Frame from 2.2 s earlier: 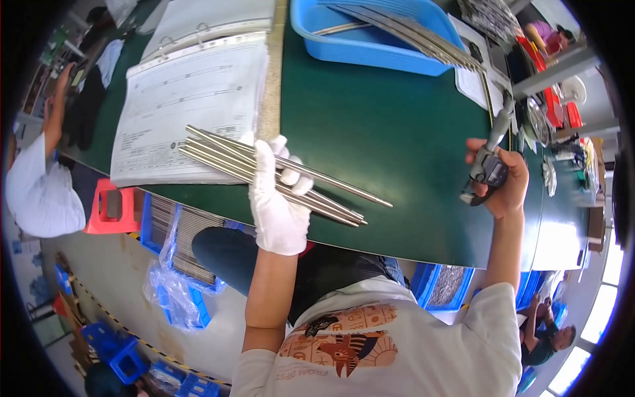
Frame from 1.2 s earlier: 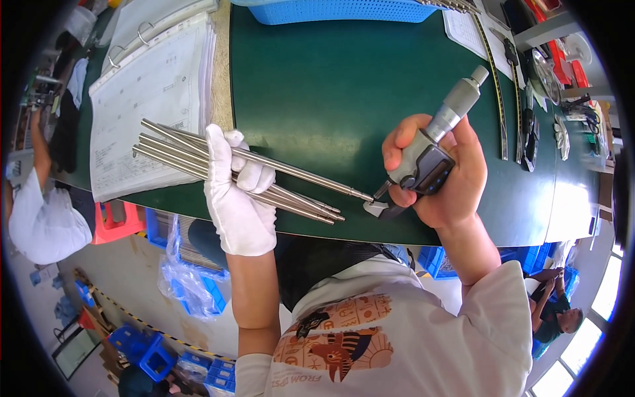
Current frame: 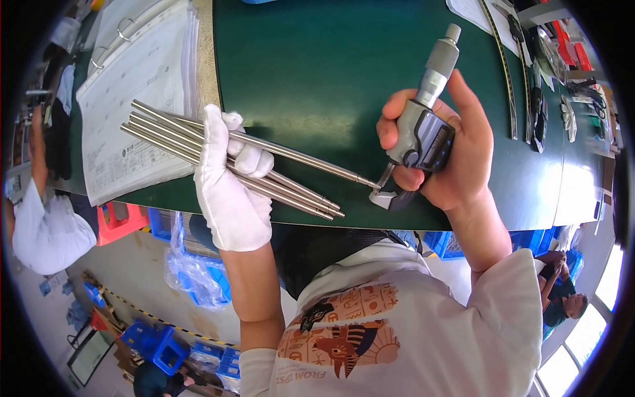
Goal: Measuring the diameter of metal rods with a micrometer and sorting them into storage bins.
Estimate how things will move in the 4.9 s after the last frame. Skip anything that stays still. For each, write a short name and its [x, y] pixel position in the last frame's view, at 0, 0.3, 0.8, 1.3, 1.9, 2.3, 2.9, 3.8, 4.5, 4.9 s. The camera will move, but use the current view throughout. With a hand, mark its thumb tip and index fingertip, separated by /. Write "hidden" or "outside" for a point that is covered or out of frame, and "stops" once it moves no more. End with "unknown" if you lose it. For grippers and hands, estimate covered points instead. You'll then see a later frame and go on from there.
digital micrometer: [422, 134] [420, 135] [423, 135] [422, 136] [418, 134] [413, 134] [409, 133] [408, 132] [399, 124] [377, 68]
bundle of metal rods: [226, 167] [226, 165] [227, 165] [227, 165] [227, 165] [227, 166] [227, 167] [228, 166] [227, 163] [245, 147]
metal rod: [254, 141] [254, 143] [252, 144] [250, 144] [248, 144] [241, 146] [247, 145] [249, 143] [250, 137] [248, 81]
left hand: [203, 117]/[231, 125] [203, 117]/[229, 125] [202, 118]/[228, 127] [205, 116]/[226, 125] [202, 117]/[228, 126] [199, 117]/[223, 122] [203, 117]/[226, 126] [204, 116]/[230, 124] [203, 115]/[231, 100] [230, 123]/[234, 105]
right hand: [452, 75]/[390, 106] [453, 77]/[387, 110] [464, 76]/[389, 113] [454, 76]/[385, 111] [454, 73]/[383, 116] [450, 73]/[381, 116] [438, 76]/[377, 114] [444, 70]/[375, 115] [433, 61]/[370, 108] [394, 12]/[354, 51]

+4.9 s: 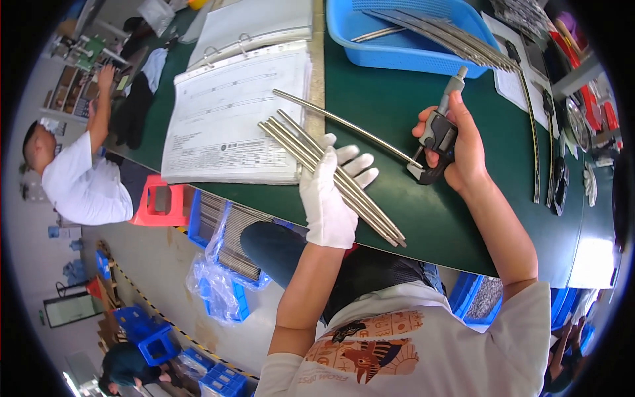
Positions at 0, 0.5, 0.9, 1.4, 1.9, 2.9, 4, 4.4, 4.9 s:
digital micrometer: [440, 134] [441, 189] [419, 200] [445, 175] [469, 176] [461, 174] [459, 170] [455, 169] [453, 168]
metal rod: [347, 123] [370, 92] stops
left hand: [327, 151]/[330, 139] [307, 137]/[319, 124] [306, 142]/[319, 126] [321, 138]/[330, 135] [322, 141]/[327, 142] [323, 140]/[328, 141] [324, 140]/[327, 138] stops
right hand: [456, 93]/[426, 118] [422, 220]/[425, 200] [407, 223]/[411, 206] [426, 196]/[427, 178] [501, 139]/[452, 154] [487, 133]/[444, 157] [487, 128]/[440, 157] [482, 127]/[436, 153] [478, 125]/[433, 153]

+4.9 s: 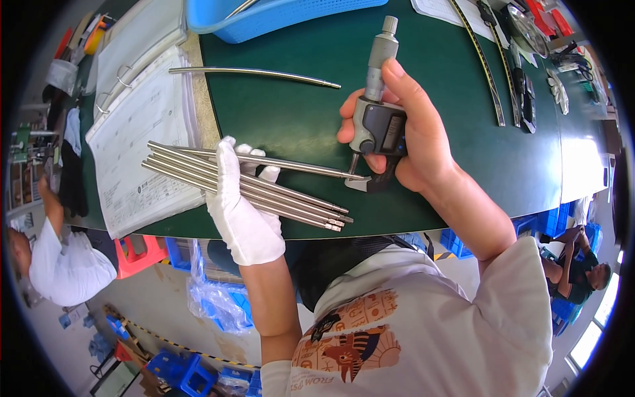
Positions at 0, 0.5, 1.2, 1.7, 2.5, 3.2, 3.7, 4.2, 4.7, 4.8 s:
digital micrometer: [377, 125] [392, 118] [388, 119] [390, 123] [386, 125] [384, 125] [377, 123] [373, 123] [334, 130] [319, 120]
bundle of metal rods: [244, 190] [243, 188] hidden hidden [245, 190] [243, 190] [244, 189] [243, 191] [249, 172] [251, 172]
metal rod: [258, 160] [265, 155] hidden hidden [264, 159] [261, 159] [265, 158] [264, 159] [283, 147] [282, 143]
right hand: [395, 61]/[349, 114] [410, 55]/[365, 108] [405, 57]/[360, 109] [411, 60]/[358, 114] [406, 58]/[352, 116] [401, 60]/[353, 114] [396, 58]/[342, 111] [391, 54]/[345, 111] [338, 149]/[339, 121] [324, 144]/[323, 116]

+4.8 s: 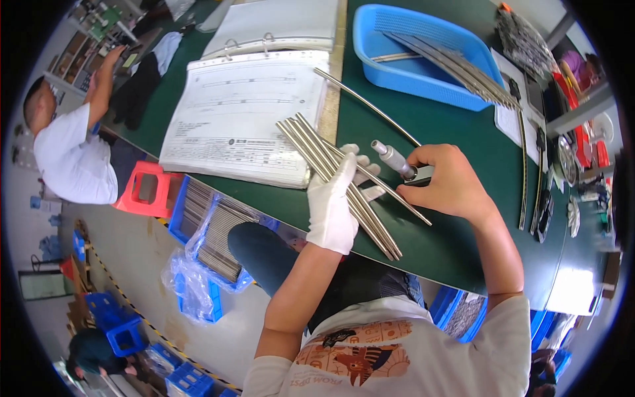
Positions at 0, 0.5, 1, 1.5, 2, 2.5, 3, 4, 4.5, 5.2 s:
digital micrometer: [411, 172] [389, 147] [410, 144] [423, 216] [460, 189] [449, 193] stops
bundle of metal rods: [340, 183] [346, 181] [339, 185] [340, 190] [335, 193] [335, 197] [335, 198] [335, 196] hidden hidden
metal rod: [369, 175] [364, 142] [354, 115] [371, 117] stops
left hand: [350, 155]/[353, 149] [345, 151]/[349, 142] [337, 154]/[335, 144] [329, 154]/[329, 142] [336, 160]/[332, 147] [332, 166]/[330, 152] stops
right hand: [408, 189]/[412, 170] [395, 166]/[394, 149] [408, 170]/[414, 150] [422, 233]/[418, 211] [469, 166]/[444, 176] [472, 159]/[433, 178] unknown

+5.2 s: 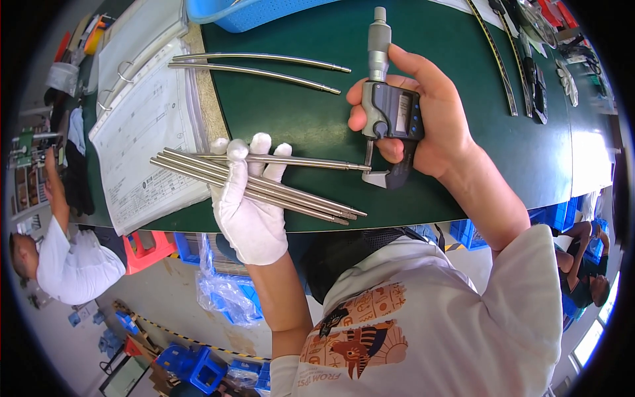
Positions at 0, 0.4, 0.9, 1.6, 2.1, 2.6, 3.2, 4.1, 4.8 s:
digital micrometer: [389, 109] [391, 112] [390, 111] [381, 112] [379, 113] [376, 114] [375, 129] [394, 109] [386, 109]
right hand: [399, 49]/[357, 102] [397, 46]/[360, 105] [401, 43]/[356, 103] [389, 42]/[352, 102] [391, 40]/[347, 105] [384, 40]/[344, 103] [366, 162]/[365, 143] [419, 44]/[359, 93] [404, 40]/[355, 97]

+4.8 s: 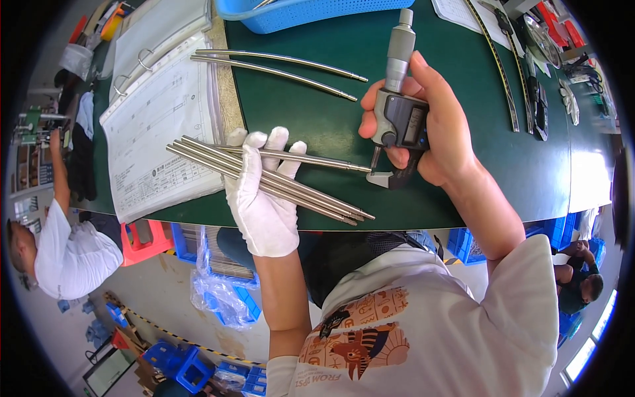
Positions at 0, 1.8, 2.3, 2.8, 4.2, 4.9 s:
right hand: [420, 55]/[371, 105] [417, 57]/[366, 106] [413, 57]/[363, 107] [403, 57]/[362, 107] [411, 58]/[360, 109] [412, 58]/[362, 109]

